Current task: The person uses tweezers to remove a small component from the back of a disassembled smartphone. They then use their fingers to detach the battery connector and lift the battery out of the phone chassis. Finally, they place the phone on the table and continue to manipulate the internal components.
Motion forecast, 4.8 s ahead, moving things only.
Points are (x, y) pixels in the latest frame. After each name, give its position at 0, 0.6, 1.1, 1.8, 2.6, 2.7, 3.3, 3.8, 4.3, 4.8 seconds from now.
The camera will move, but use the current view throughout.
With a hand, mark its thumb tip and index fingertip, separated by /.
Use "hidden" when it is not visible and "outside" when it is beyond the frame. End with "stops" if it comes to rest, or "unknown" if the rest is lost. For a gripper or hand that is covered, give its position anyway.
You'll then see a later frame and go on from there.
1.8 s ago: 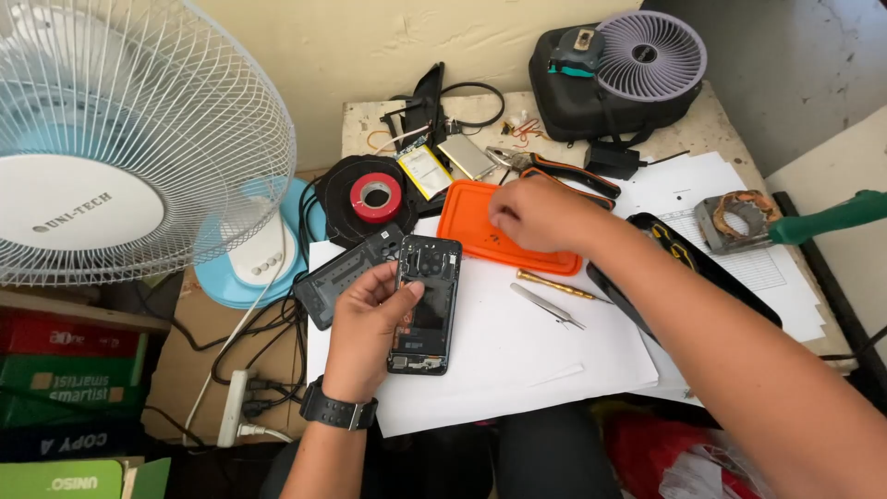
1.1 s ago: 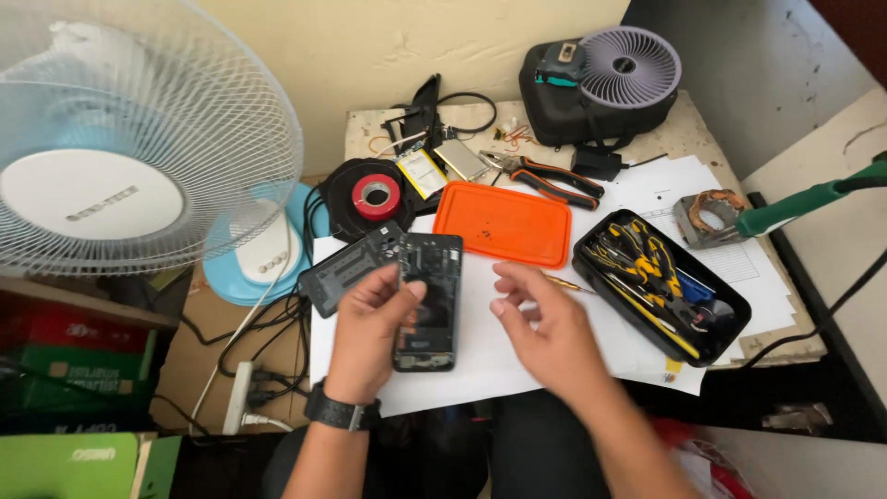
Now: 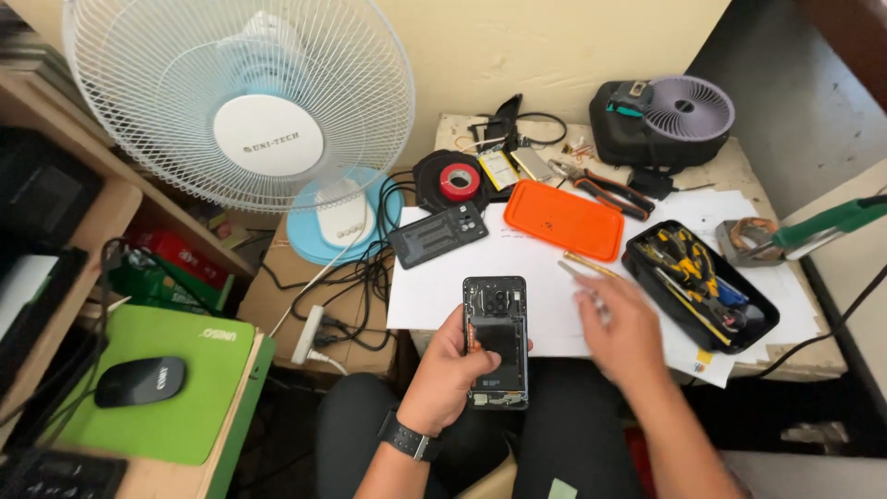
opened black smartphone: (496, 342) (478, 356) (491, 368) (488, 366) (516, 395) (517, 394) (519, 393) (521, 393) stops
silver tweezers: (585, 286) (604, 285) (579, 337) (581, 337) (582, 368) (580, 369) (579, 372) (583, 371) (616, 379) (612, 382)
black motherboard cover with flap: (495, 301) (475, 313) (489, 324) (489, 324) (515, 342) (517, 343) (519, 346) (520, 344) stops
left hand: (500, 353)/(507, 306) (483, 366)/(488, 320) (495, 381)/(504, 329) (491, 378)/(499, 329) (518, 403)/(528, 349) (518, 406)/(530, 354) (518, 406)/(533, 358) (521, 405)/(535, 352) (514, 365)/(534, 339) (513, 360)/(536, 342)
right hand: (583, 296)/(577, 280) (607, 293)/(613, 258) (578, 345)/(576, 331) (565, 352)/(571, 334) (550, 369)/(560, 360) (547, 369)/(559, 359) (548, 366)/(557, 362) (553, 368)/(565, 360) (588, 375)/(600, 368) (584, 376)/(594, 369)

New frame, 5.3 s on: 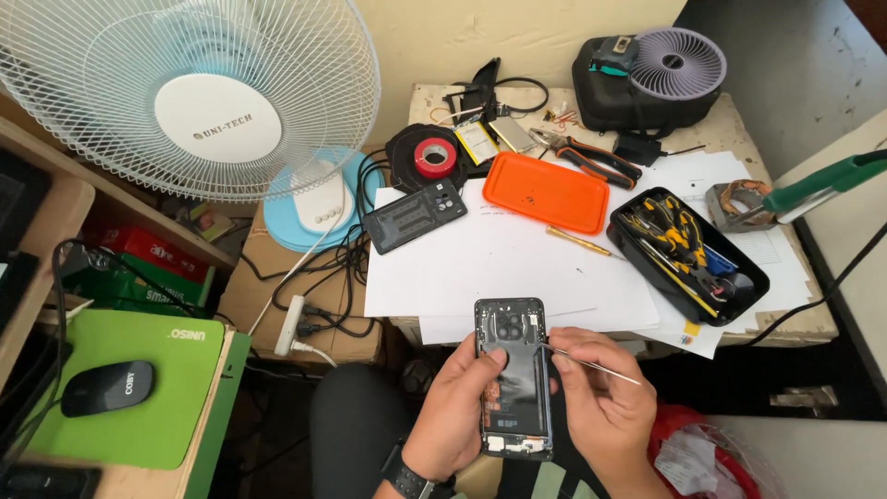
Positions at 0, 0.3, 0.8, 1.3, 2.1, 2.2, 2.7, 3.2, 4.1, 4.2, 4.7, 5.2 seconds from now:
opened black smartphone: (513, 377) (520, 377) (521, 380) (528, 378) (524, 376) (524, 375) (526, 368) (525, 369) (535, 387) (535, 387) (537, 385) (522, 380)
silver tweezers: (592, 365) (603, 360) (606, 358) (611, 351) (614, 353) (612, 353) (605, 352) (619, 353) (577, 307) (581, 307) (614, 307) (626, 319)
black motherboard cover with flap: (510, 326) (519, 323) (522, 325) (527, 324) (525, 323) (524, 323) (527, 320) (528, 327) (543, 349) (542, 349) (544, 346) (529, 336)
left hand: (499, 349)/(512, 329) (511, 345)/(532, 328) (512, 345)/(531, 329) (534, 396)/(540, 336) (513, 333)/(535, 330) (514, 334)/(537, 328) (520, 336)/(530, 344) (521, 347)/(522, 354) (530, 380)/(534, 376) (530, 381)/(527, 380) (522, 376)/(526, 378) (516, 358)/(539, 342)
right hand: (560, 362)/(570, 354) (574, 358)/(585, 353) (579, 358)/(590, 351) (584, 350)/(594, 344) (590, 350)/(595, 343) (587, 351)/(595, 345) (579, 350)/(590, 343) (593, 350)/(598, 343) (547, 322)/(557, 307) (551, 322)/(563, 307) (586, 317)/(604, 305) (600, 324)/(616, 315)

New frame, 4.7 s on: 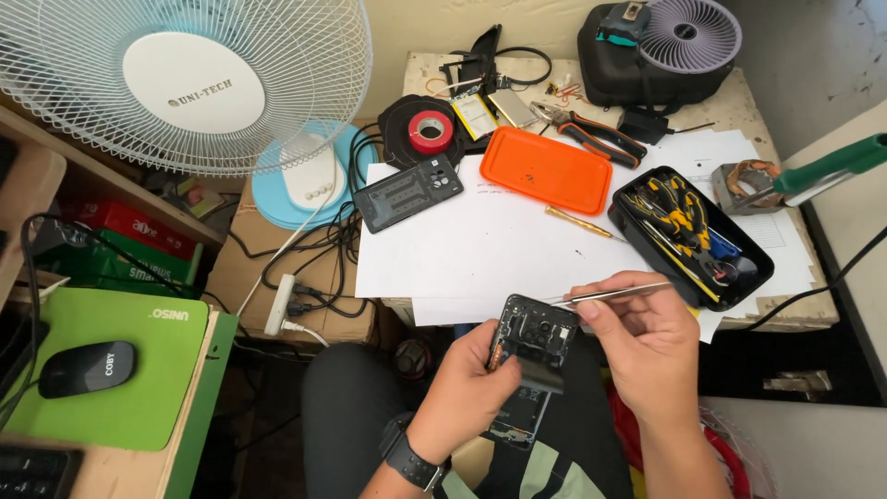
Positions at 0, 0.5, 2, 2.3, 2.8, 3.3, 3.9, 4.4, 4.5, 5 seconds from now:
opened black smartphone: (529, 371) (515, 367) (506, 372) (511, 374) (511, 374) (513, 370) (525, 375) (502, 338) stops
silver tweezers: (613, 292) (626, 305) (605, 337) (606, 335) (605, 335) (609, 335) (604, 334) (637, 296) (630, 281) (556, 280)
black motherboard cover with flap: (538, 331) (523, 321) (512, 316) (517, 317) (518, 317) (516, 317) (524, 312) (507, 293) (501, 289) (508, 257)
left hand: (515, 361)/(519, 364) (509, 343)/(533, 327) (515, 342)/(522, 330) (517, 338)/(528, 328) (517, 338)/(529, 334) (529, 344)/(536, 318) (531, 339)/(552, 348) (501, 305)/(512, 313) (496, 309)/(499, 316) (498, 300)/(514, 296)
right hand: (583, 303)/(602, 290) (598, 310)/(614, 300) (573, 337)/(592, 332) (578, 333)/(595, 331) (578, 334)/(597, 331) (582, 336)/(602, 330) (582, 337)/(601, 332) (625, 303)/(619, 293) (611, 301)/(609, 289) (534, 279)/(533, 270)

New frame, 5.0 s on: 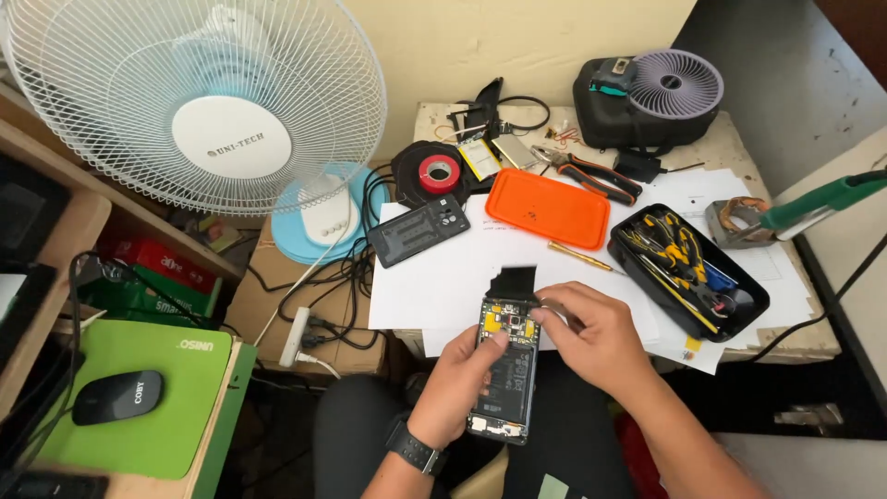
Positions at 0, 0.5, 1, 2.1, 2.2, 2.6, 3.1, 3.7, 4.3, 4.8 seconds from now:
opened black smartphone: (506, 370) (502, 384) (492, 388) (446, 388) (445, 392) (443, 395) (443, 403) (458, 398) (454, 397) (460, 407)
silver tweezers: (559, 312) (566, 310) (562, 304) (529, 265) (537, 258) (457, 210) (494, 245) (546, 293) stops
black motherboard cover with flap: (513, 291) (511, 296) (502, 299) (474, 264) (482, 255) (424, 225) (423, 233) stops
left hand: (504, 332)/(519, 328) (507, 375)/(514, 349) (496, 379)/(508, 348) (449, 381)/(458, 349) (447, 383)/(458, 351) (445, 387)/(455, 350) (445, 392)/(455, 359) (461, 390)/(465, 358) (459, 428)/(471, 380) (465, 443)/(487, 381)
right hand: (538, 311)/(537, 303) (539, 313)/(542, 293) (538, 305)/(532, 296) (498, 271)/(502, 265) (507, 261)/(511, 257) (446, 217)/(446, 212) (528, 252)/(522, 246) (527, 359)/(517, 339) (484, 407)/(489, 369) (493, 403)/(494, 378)

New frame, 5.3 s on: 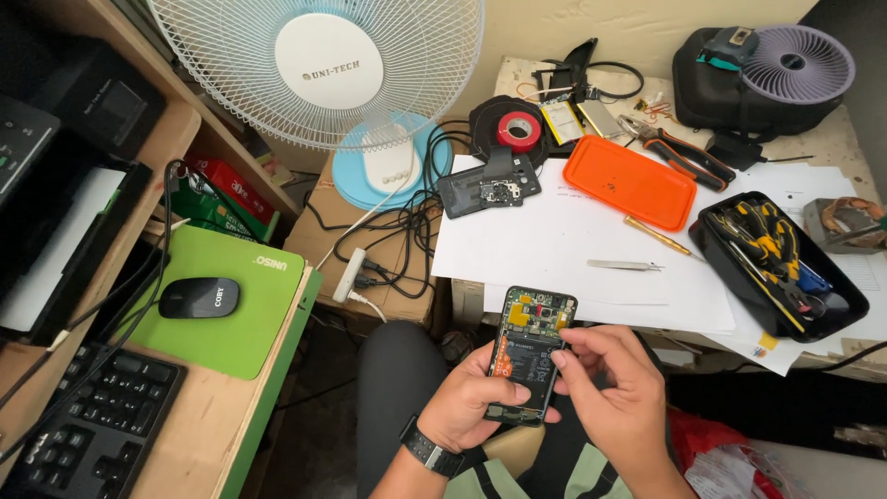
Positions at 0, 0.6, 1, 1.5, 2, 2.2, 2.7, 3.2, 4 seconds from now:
left hand: (531, 389)/(550, 342) (534, 387)/(550, 341) (527, 383)/(556, 338) (532, 387)/(557, 340) (543, 386)/(566, 343) (538, 387)/(566, 344) (541, 385)/(570, 341) (540, 387)/(571, 348) (529, 359)/(546, 331)
right hand: (561, 356)/(563, 335) (558, 353)/(557, 333) (575, 342)/(569, 330) (571, 346)/(566, 335) (561, 345)/(561, 332) (561, 346)/(560, 333) (562, 348)/(564, 342) (555, 349)/(553, 334) (561, 364)/(566, 340)

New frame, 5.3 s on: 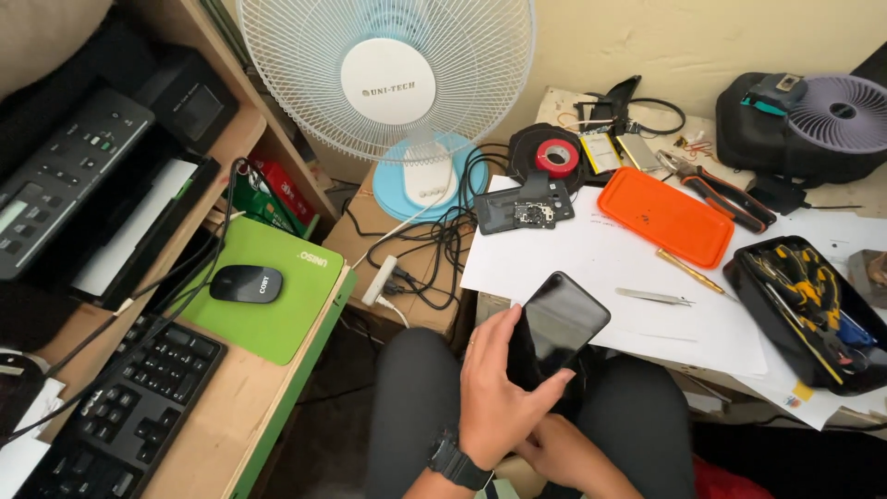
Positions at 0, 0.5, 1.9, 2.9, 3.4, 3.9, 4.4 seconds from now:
opened black smartphone: (557, 327) (543, 321) (548, 361) (549, 371) (553, 366) (547, 365) (535, 362)
left hand: (562, 371)/(518, 307) (552, 359)/(505, 300) (516, 357)/(563, 351) (507, 349)/(579, 382) (505, 340)/(580, 368) (507, 348)/(575, 363) (499, 345)/(566, 365)
right hand: (503, 434)/(505, 445) (508, 439)/(502, 435) (550, 410)/(536, 362) (532, 417)/(523, 362) (543, 413)/(536, 359) (533, 422)/(518, 375) (516, 433)/(503, 393)

